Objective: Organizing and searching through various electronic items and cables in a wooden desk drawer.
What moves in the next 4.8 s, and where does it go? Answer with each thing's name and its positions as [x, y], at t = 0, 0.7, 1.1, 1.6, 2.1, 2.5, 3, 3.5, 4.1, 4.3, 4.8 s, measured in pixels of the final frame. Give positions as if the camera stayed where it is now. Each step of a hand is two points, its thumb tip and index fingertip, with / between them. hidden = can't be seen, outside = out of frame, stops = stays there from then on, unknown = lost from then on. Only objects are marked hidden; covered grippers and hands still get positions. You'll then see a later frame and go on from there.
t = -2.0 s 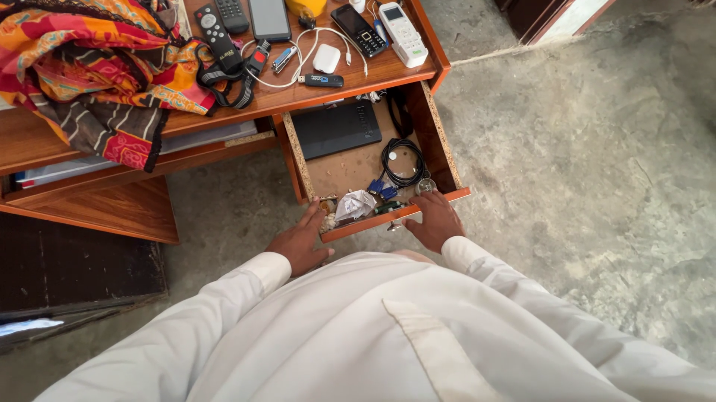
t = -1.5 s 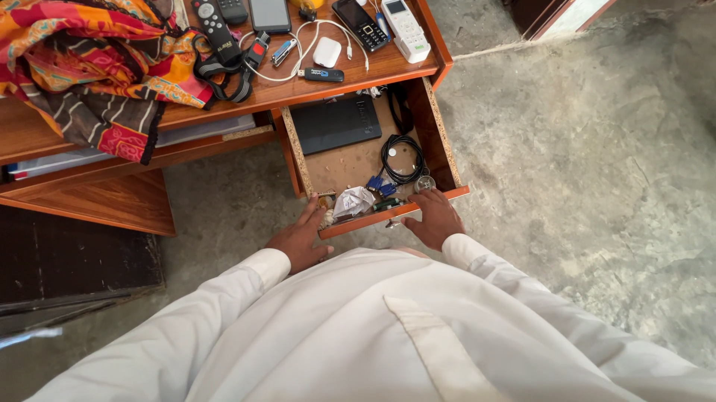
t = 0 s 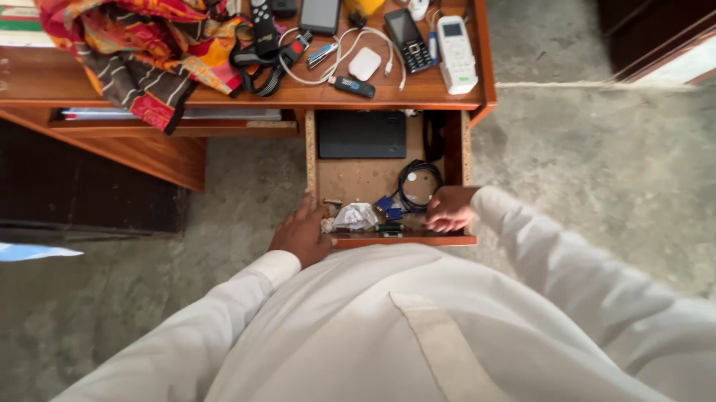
coiled black VGA cable with blue connectors: [417, 186] [418, 185] [420, 180] [424, 163] [404, 159] [414, 139] [404, 130] [384, 120] [360, 108] [357, 110] [360, 121]
left hand: [334, 243]/[324, 206] [344, 240]/[330, 220] [346, 240]/[332, 219] [347, 237]/[333, 216] [364, 161]/[364, 163] [375, 104]/[396, 115] [365, 103]/[388, 104] [327, 94]/[349, 106] [312, 104]/[330, 119] [315, 106]/[333, 119] [313, 100]/[336, 99]
right hand: [425, 217]/[425, 224] [425, 220]/[417, 206] [423, 208]/[419, 195] [431, 166]/[433, 156] [431, 141]/[423, 148] [447, 113]/[424, 121] [455, 89]/[433, 101] [432, 94]/[413, 92] [410, 111]/[410, 74] [409, 107]/[407, 70] [415, 115]/[406, 80]

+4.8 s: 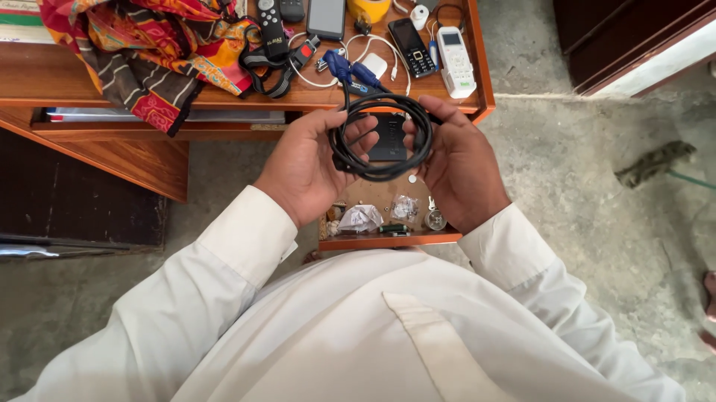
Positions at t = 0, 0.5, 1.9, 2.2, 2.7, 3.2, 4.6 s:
coiled black VGA cable with blue connectors: [381, 134] [377, 146] [357, 116] [357, 112] [343, 125] [352, 115] [357, 114]
left hand: [339, 112]/[359, 112] [335, 107]/[352, 112] [258, 81]/[328, 98] [255, 80]/[335, 94] [244, 79]/[327, 91] [304, 91]/[327, 86] [309, 93]/[319, 87]
right hand: [434, 130]/[424, 98] [428, 150]/[414, 100] [405, 121]/[395, 119] [423, 101]/[395, 117] [387, 136]/[386, 127] [387, 137]/[413, 89] [410, 121]/[408, 103]

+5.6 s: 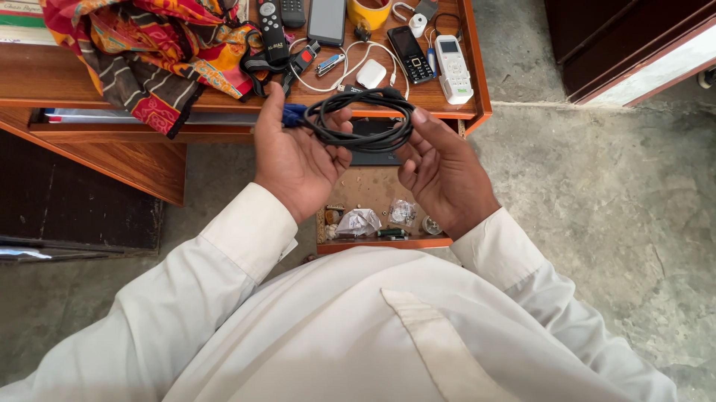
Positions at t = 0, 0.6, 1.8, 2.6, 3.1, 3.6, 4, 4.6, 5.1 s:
coiled black VGA cable with blue connectors: [358, 118] [371, 120] [385, 138] [398, 142] [398, 147] [408, 156] [420, 149] [453, 127] [464, 86]
left hand: [269, 84]/[334, 100] [318, 106]/[334, 115] [328, 112]/[338, 117] [311, 111]/[333, 123] [321, 114]/[332, 129] [331, 122]/[349, 130] [332, 129]/[355, 127] [368, 104]/[380, 112] [377, 88]/[387, 86]
right hand: [418, 113]/[411, 111] [431, 117]/[419, 123] [426, 147]/[425, 118] [438, 146]/[435, 150] [438, 146]/[436, 152] [439, 160]/[444, 172] [458, 151]/[456, 154] [481, 139]/[473, 119] [491, 105]/[485, 103]

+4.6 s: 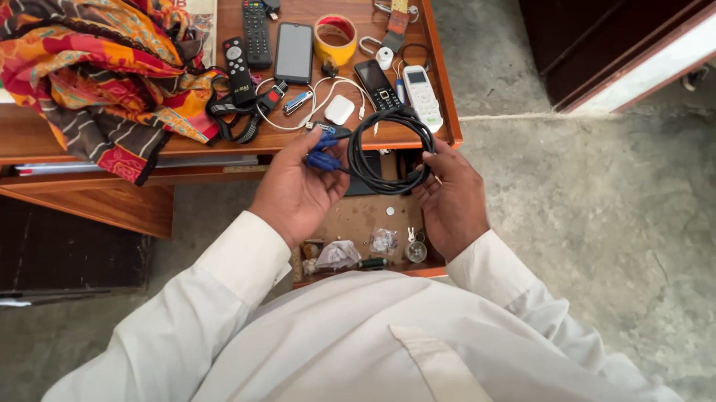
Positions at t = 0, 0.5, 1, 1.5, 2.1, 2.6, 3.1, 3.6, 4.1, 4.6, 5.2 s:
coiled black VGA cable with blue connectors: [388, 151] [400, 109] [371, 70] [381, 8] [383, 12] [366, 2] [366, 2] [366, 2] hidden hidden hidden
left hand: [314, 131]/[329, 137] [324, 114]/[336, 111] [298, 65]/[333, 82] [307, 73]/[335, 91] [296, 84]/[324, 93] [292, 82]/[323, 94] [356, 115]/[365, 138] [329, 185]/[332, 203] [325, 265]/[324, 239] [325, 273]/[327, 252] [323, 277]/[327, 253]
right hand: [432, 156]/[425, 137] [438, 123]/[436, 120] [400, 102]/[405, 105] [396, 9]/[388, 15] [401, 10]/[398, 13] [427, 26]/[425, 43] [413, 132]/[389, 161] [412, 212]/[409, 235] [414, 249]/[417, 246] [406, 256]/[415, 249] [405, 255]/[415, 245]

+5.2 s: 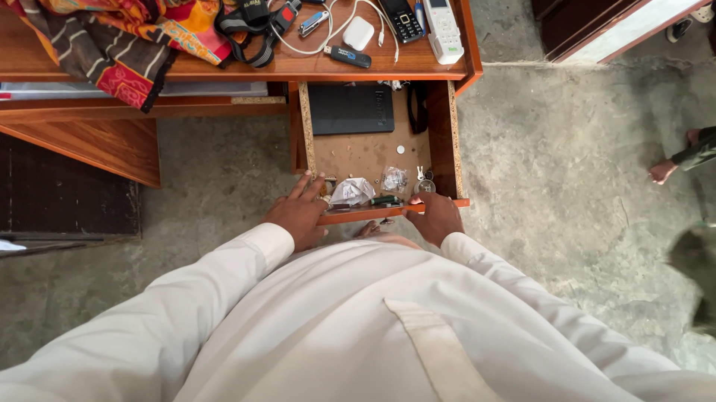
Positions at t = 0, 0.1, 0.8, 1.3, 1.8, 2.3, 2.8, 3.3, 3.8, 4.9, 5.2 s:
flat black box with hinged lid: [351, 108] [351, 108] [351, 108] [351, 108] [351, 108] [351, 108] [351, 108] [351, 108] [351, 108] [361, 107] [369, 106]
left hand: [322, 232]/[325, 207] [322, 234]/[323, 211] [322, 233]/[324, 215] [325, 232]/[325, 212] [325, 234]/[324, 214] [326, 234]/[324, 216] [329, 232]/[327, 216] [334, 225]/[334, 208] stops
right hand: [404, 212]/[414, 202] [404, 211]/[413, 202] [405, 214]/[414, 203] [404, 214]/[415, 203] [403, 214]/[414, 204] [403, 213]/[414, 204] [402, 214]/[414, 201] [401, 212]/[413, 202] [405, 188]/[407, 188] [393, 125]/[388, 118] [395, 122]/[396, 125]

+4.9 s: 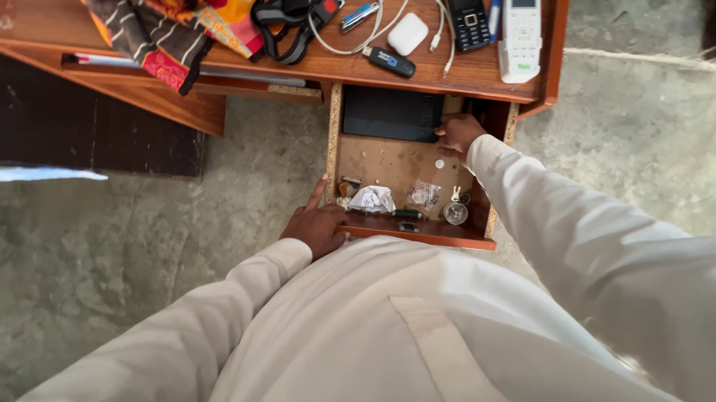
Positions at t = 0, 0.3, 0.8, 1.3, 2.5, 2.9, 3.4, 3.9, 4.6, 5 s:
flat black box with hinged lid: [392, 114] [395, 117] [405, 143] [416, 180] [502, 200] [541, 204] [525, 170] [474, 100] [360, 119] [361, 110]
left hand: [344, 237]/[348, 223] [345, 237]/[347, 223] [343, 237]/[352, 220] [349, 225]/[357, 207] [503, 120]/[532, 223] [523, 165]/[541, 219] [518, 90]/[549, 155] [444, 16]/[514, 67] [292, 41]/[391, 47] [258, 36]/[353, 39]
right hand: [437, 129]/[435, 120] [438, 128]/[440, 130] [444, 161]/[447, 165] [479, 168]/[463, 170] [564, 215]/[538, 205] [585, 207]/[538, 197] [559, 158]/[603, 170] [422, 131]/[508, 86] [376, 105]/[403, 57] [477, 59]/[427, 65]

